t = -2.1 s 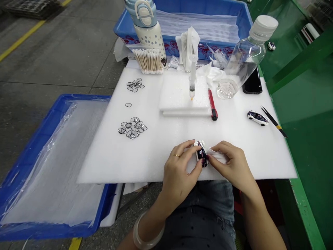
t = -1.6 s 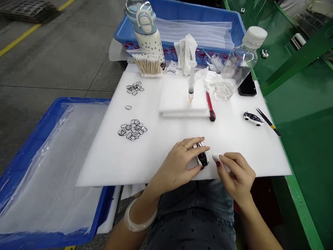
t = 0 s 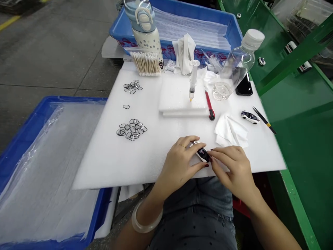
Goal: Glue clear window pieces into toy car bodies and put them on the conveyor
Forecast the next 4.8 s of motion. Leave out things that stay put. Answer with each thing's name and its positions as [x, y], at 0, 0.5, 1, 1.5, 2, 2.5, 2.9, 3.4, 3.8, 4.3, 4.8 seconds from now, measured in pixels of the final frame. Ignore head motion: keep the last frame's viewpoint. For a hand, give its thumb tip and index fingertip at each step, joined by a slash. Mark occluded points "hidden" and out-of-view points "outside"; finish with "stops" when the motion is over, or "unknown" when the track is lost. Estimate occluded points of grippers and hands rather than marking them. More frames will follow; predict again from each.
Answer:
black and white toy car: [202, 153] [201, 151] [204, 154] [307, 175] outside outside outside outside outside outside hidden
black and white toy car: [250, 117] [250, 117] [250, 117] [250, 117] [252, 116] [194, 145] [202, 149] [201, 149] [201, 152] stops
glue syringe: [193, 80] [193, 80] [193, 80] [193, 80] [193, 80] [193, 80] [191, 97] [231, 101] [221, 117] [214, 128] [208, 136]
left hand: [206, 161]/[206, 145] [202, 159]/[206, 145] [207, 163]/[199, 134] [203, 157]/[203, 144] [203, 156]/[202, 144] [196, 147]/[189, 134] [197, 157]/[203, 150] [197, 155]/[201, 144] [196, 156]/[198, 145] stops
right hand: [215, 158]/[209, 153] [209, 164]/[205, 157] [204, 158]/[202, 144] [304, 169]/[313, 163] [255, 121]/[252, 107] [200, 129]/[189, 125] [190, 103]/[189, 102] [210, 99]/[205, 102] [197, 115]/[203, 130] [187, 129]/[196, 138] [187, 135]/[197, 142]

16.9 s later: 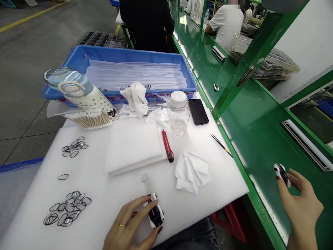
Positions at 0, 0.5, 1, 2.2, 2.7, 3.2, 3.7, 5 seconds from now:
black and white toy car: [155, 212] [153, 216] [155, 217] [160, 230] [156, 229] [155, 230] [156, 230] [147, 231]
black and white toy car: [282, 175] [207, 147] stops
glue syringe: [146, 186] [146, 186] [144, 180] [158, 193] [170, 235] [169, 237] [166, 248] [135, 150]
left hand: [154, 220]/[156, 203] [153, 221]/[156, 204] [154, 221]/[157, 204] [166, 231]/[163, 217] [164, 228]/[159, 220] [163, 227]/[159, 220] [164, 227]/[159, 219] [149, 238]/[153, 227]
right hand: [278, 177]/[289, 170] [209, 150]/[207, 140] [139, 192]/[139, 184] [141, 206]/[140, 193] [187, 249]/outside [182, 243]/[175, 244] outside [190, 154]/[188, 158]

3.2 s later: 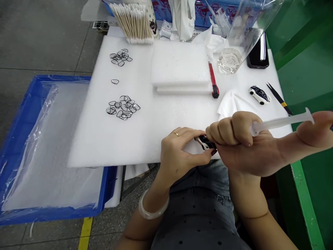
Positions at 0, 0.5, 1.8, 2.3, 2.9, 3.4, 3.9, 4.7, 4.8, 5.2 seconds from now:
black and white toy car: [206, 142] [206, 142] [200, 137] stops
white wiping cloth: [233, 103] [233, 103] [242, 109] [252, 115] [269, 124] outside [328, 45] outside hidden [190, 140]
glue syringe: [258, 128] [259, 133] [205, 39] stops
clear plastic bottle with white cap: [247, 31] [247, 31] [247, 31] [247, 31] [247, 31] [249, 34] outside [255, 30] stops
left hand: [209, 145]/[207, 138] [210, 146]/[207, 137] [196, 148]/[204, 138] [135, 104]/[139, 100] [157, 117]/[161, 121] [154, 115]/[163, 120] [158, 113]/[165, 119] [183, 137]/[187, 129] [184, 139]/[186, 130] [187, 139]/[187, 133]

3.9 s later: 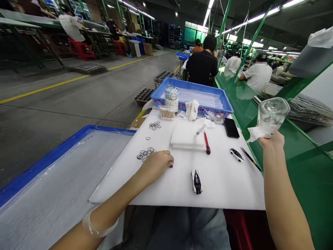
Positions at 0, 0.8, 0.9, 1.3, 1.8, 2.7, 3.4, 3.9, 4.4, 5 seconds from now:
white wiping cloth: [258, 133] [244, 112] [228, 133] [191, 179] [205, 173] [216, 181] [207, 182] [211, 182] [202, 187] [221, 162]
clear plastic bottle with white cap: [271, 117] [223, 124] stops
small clear black-edged window piece: hidden [188, 176] [188, 178] [186, 180] [192, 181] [196, 184] [195, 180] [195, 182] [195, 185] [195, 181]
left hand: [169, 162]/[172, 167] [187, 178]/[189, 174] [188, 179]/[188, 175] [189, 180]/[188, 177] [191, 181]/[189, 177] [194, 185]/[195, 182] [194, 185]/[195, 175] [194, 189]/[201, 172] [196, 184]/[197, 177] [188, 172]/[189, 163]
right hand: [276, 118]/[268, 122] [248, 100]/[239, 108] [233, 123]/[227, 129] [196, 183]/[192, 183] [204, 180]/[201, 180] [209, 181]/[210, 181] [201, 183]/[203, 184] [209, 183]/[207, 182] [205, 194]/[201, 189] [199, 179]/[198, 169]

